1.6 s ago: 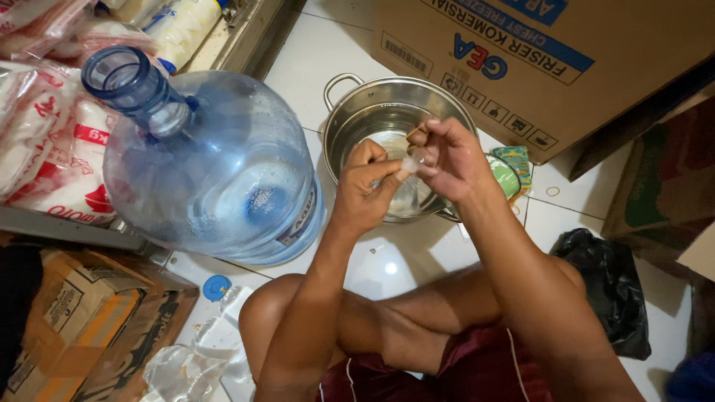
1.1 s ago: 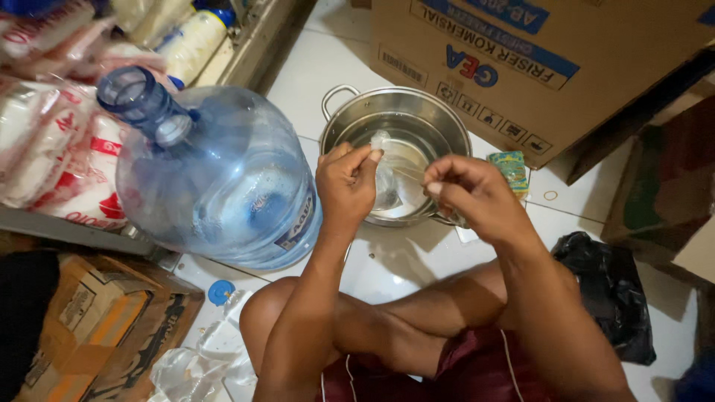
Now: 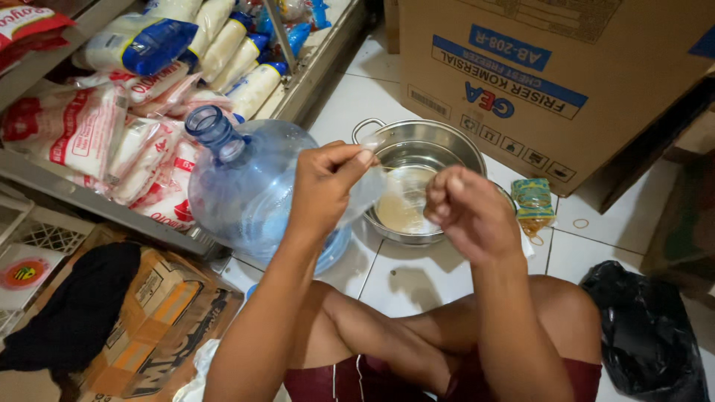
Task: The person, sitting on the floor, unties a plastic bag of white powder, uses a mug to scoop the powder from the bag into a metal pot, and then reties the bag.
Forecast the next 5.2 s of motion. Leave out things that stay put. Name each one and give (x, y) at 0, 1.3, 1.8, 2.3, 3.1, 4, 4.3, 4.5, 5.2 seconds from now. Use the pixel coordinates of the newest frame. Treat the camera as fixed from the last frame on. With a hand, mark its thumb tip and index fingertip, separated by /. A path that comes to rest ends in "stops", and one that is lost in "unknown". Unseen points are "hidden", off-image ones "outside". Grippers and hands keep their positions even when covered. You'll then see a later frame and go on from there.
clear water-filled plastic bag: (360, 188) (395, 276) (448, 232) (390, 195) (384, 203) (398, 219) (399, 217) (400, 212) (408, 218)
left hand: (375, 155)/(380, 156) (415, 204)/(417, 195) (444, 182)/(448, 179) (391, 165)/(394, 162) (385, 179)/(385, 175) (402, 170)/(409, 172) (407, 169)/(412, 169) (398, 164)/(405, 164) (408, 173)/(414, 175)
right hand: (456, 185)/(442, 184) (505, 196)/(500, 191) (408, 264)/(399, 260) (453, 202)/(428, 193) (403, 196)/(400, 197) (407, 215)/(397, 183) (405, 222)/(401, 191) (405, 213)/(398, 192) (415, 202)/(418, 196)

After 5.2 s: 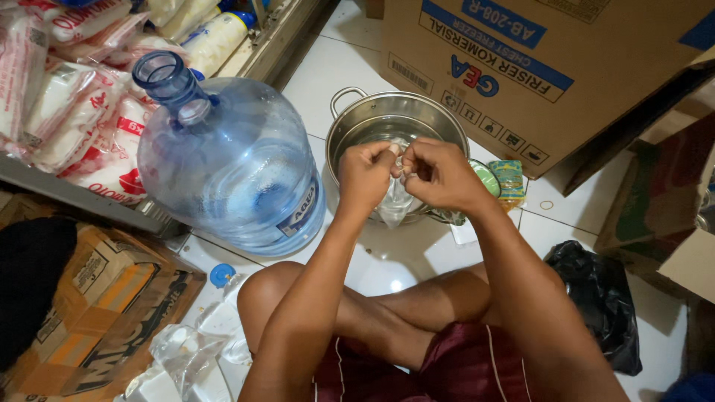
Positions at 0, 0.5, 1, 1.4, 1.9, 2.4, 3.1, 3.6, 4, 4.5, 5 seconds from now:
clear water-filled plastic bag: (395, 198) (387, 193) (381, 192) (390, 188) (405, 186) (387, 186) (385, 187) (394, 183) (395, 183) (395, 189) (402, 192)
yellow rubber band: hidden hidden (388, 162) (391, 145) (399, 137) (390, 148) (389, 148) hidden hidden hidden hidden
left hand: (396, 149)/(402, 151) (383, 142)/(390, 139) (375, 143)/(383, 144) (386, 148)/(394, 150) (399, 160)/(407, 164) (383, 140)/(392, 140) (377, 147)/(388, 140) (399, 172)/(396, 153) (394, 170)/(383, 137) (381, 151)/(388, 150) (388, 158)/(396, 151)
right hand: (405, 180)/(409, 174) (388, 157)/(397, 156) (400, 159)/(407, 183) (396, 130)/(399, 138) (402, 108)/(397, 113) (382, 157)/(380, 148) (394, 155)/(390, 151) (394, 154)/(395, 153) (401, 156)/(398, 159) (398, 166)/(393, 160) (401, 154)/(402, 155)

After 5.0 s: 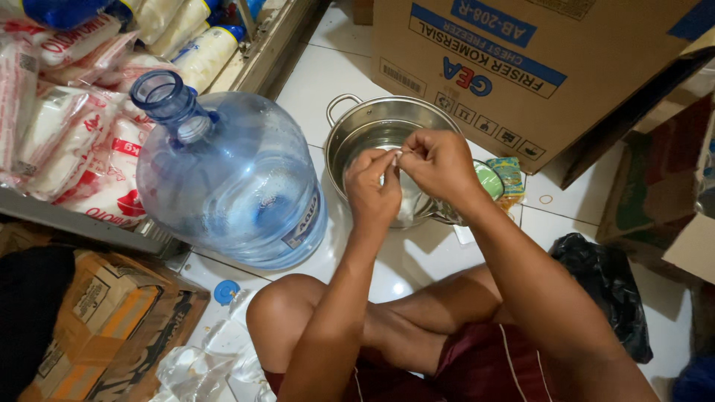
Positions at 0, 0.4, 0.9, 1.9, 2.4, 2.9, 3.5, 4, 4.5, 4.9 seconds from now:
left hand: (391, 161)/(399, 154) (402, 164)/(401, 153) (390, 170)/(397, 173) (392, 168)/(396, 170) (382, 166)/(387, 168) (399, 170)/(403, 168) (388, 170)/(393, 168) (392, 169)/(397, 167) (396, 173)/(395, 180) (392, 170)/(395, 168)
right hand: (403, 157)/(404, 158) (403, 158)/(401, 159) (397, 161)/(398, 163) (413, 165)/(416, 165) (390, 170)/(399, 175) (412, 162)/(417, 165) (405, 182)/(409, 181) (412, 177)/(407, 175) (395, 175)/(401, 162) (407, 197)/(402, 197)

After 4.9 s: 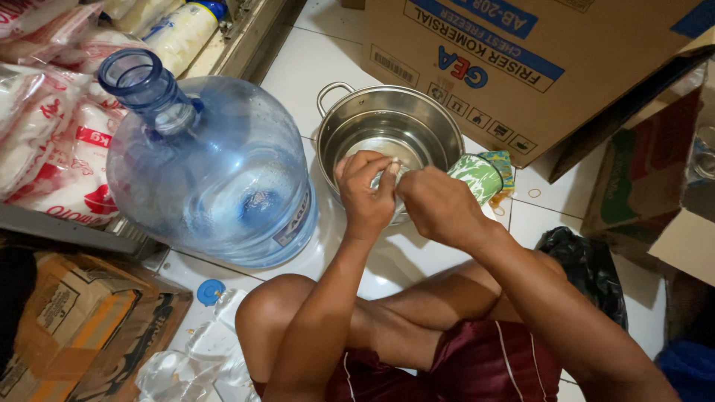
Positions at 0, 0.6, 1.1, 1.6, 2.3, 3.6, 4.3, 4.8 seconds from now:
clear water-filled plastic bag: (399, 201) (413, 188) (404, 201) (416, 195) (407, 194) (393, 175) (367, 177) (375, 190)
yellow rubber band: hidden hidden hidden hidden hidden (392, 151) (350, 129) (365, 140)
left hand: (394, 166)/(398, 165) (405, 171)/(406, 176) (392, 170)/(396, 175) (412, 174)/(416, 175) (399, 178)/(400, 184) (407, 172)/(374, 131) (386, 180)/(336, 146) (390, 194)/(352, 151)
right hand: (408, 195)/(403, 195) (403, 157)/(404, 141) (409, 179)/(403, 181) (418, 157)/(419, 139) (410, 183)/(408, 164) (386, 190)/(403, 162) (404, 180)/(397, 150) (566, 155)/(554, 146)

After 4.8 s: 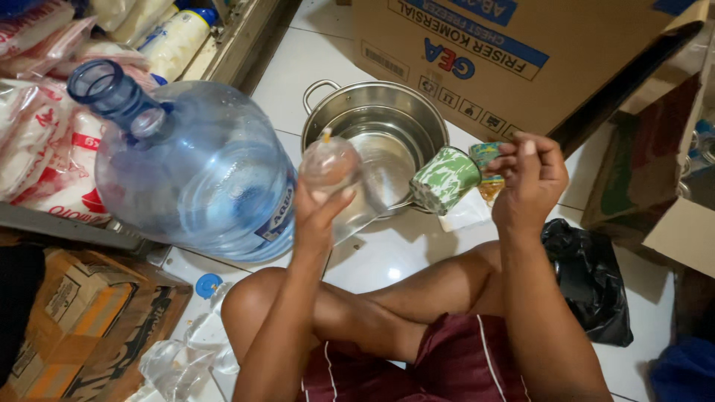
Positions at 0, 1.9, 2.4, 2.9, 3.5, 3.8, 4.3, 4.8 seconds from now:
right hand: (530, 144)/(520, 136) (468, 199)/(468, 201) (462, 205)/(466, 200) (456, 201)/(464, 190) (466, 197)/(468, 209) (466, 188)/(469, 188) (452, 192)/(461, 193) (447, 202)/(459, 199)

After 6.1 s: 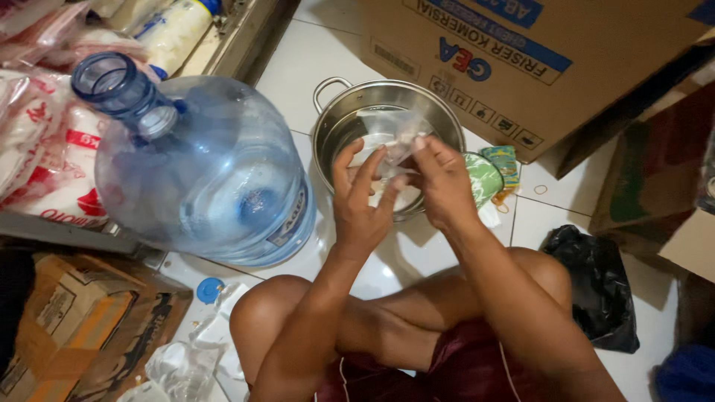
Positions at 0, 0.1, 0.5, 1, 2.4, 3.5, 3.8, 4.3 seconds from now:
green and white mug: (479, 180) (479, 180) (479, 180) (479, 180) (479, 180) (392, 160) (400, 178) (421, 138)
empty clear plastic bag: (393, 136) (382, 143) (400, 174) (393, 175) (390, 157) (354, 137) (372, 132) (369, 150)
left hand: (398, 179)/(379, 150) (374, 168)/(374, 156) (386, 167)/(386, 164) (384, 166)/(370, 163) (362, 175)/(372, 154) (386, 173)/(340, 141) (387, 184)/(354, 133) (344, 153)/(348, 138)
right hand: (416, 140)/(403, 144) (402, 149)/(390, 150) (419, 147)/(422, 112) (404, 149)/(405, 145) (467, 127)/(478, 113) (398, 194)/(399, 181) (435, 143)/(426, 135) (465, 131)/(449, 152)

